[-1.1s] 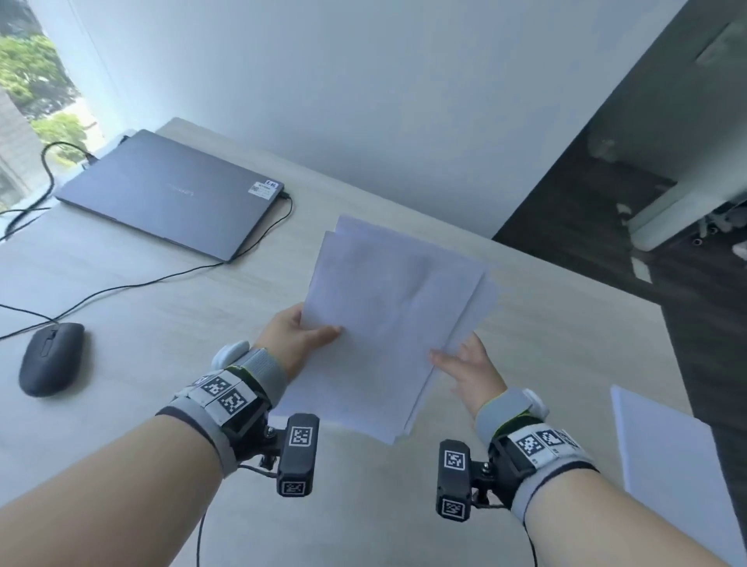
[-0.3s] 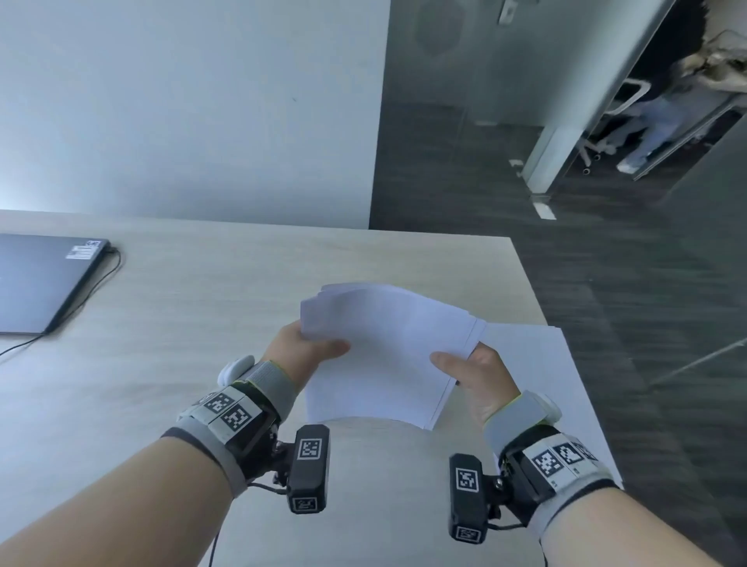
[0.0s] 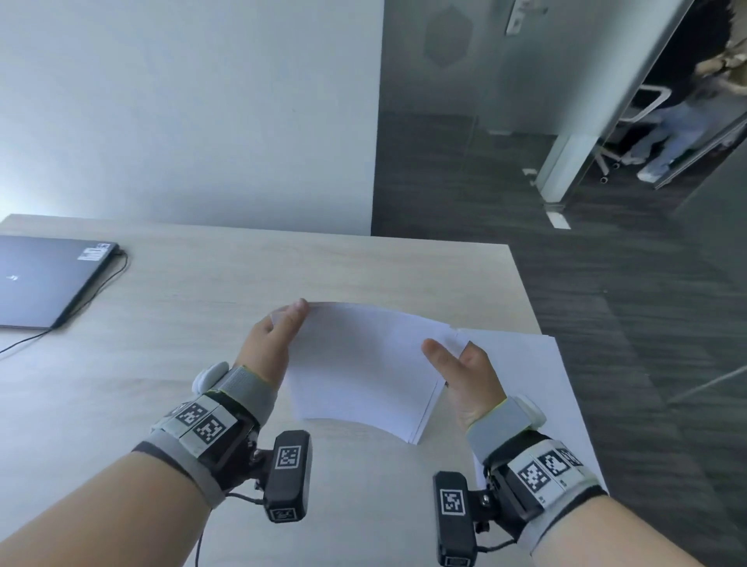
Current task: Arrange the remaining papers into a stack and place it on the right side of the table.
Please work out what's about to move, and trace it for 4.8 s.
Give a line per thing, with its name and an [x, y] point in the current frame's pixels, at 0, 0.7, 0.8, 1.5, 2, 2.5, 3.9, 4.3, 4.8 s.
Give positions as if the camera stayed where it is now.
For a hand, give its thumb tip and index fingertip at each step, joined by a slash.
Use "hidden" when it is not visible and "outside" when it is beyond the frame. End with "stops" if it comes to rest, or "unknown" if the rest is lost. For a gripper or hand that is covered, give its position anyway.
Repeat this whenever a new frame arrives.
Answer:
stack of white paper: [365, 368] [370, 369] [371, 360] [378, 357] [389, 388] [506, 402] [456, 360] [367, 336] [361, 347]
left hand: [306, 300]/[316, 307] [343, 328]/[336, 324] [342, 323]/[332, 321] [346, 360]/[338, 343] [357, 396]/[344, 391] [465, 406]/[467, 399] [419, 361]/[418, 345] [319, 347]/[321, 328] [300, 281]/[314, 291]
right hand: [420, 340]/[416, 336] [426, 300]/[407, 320] [432, 297]/[412, 314] [409, 363]/[412, 354] [444, 415]/[446, 417] [569, 440]/[551, 419] [501, 410]/[496, 390] [412, 371]/[405, 349] [429, 281]/[416, 303]

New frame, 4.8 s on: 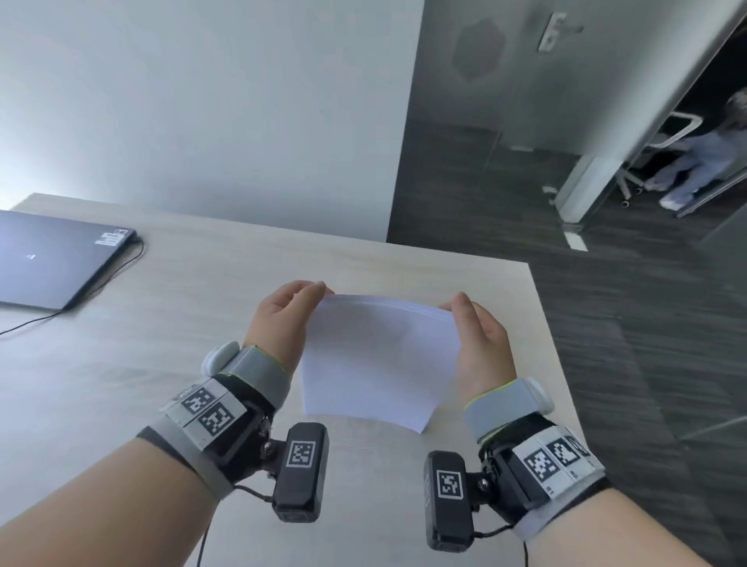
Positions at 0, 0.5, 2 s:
stack of white paper: [378, 360] [381, 367] [373, 406]
left hand: [320, 286]/[333, 297] [324, 295]/[333, 297] [328, 393]/[328, 391]
right hand: [455, 296]/[438, 318] [454, 309]/[441, 311] [413, 409]/[410, 405]

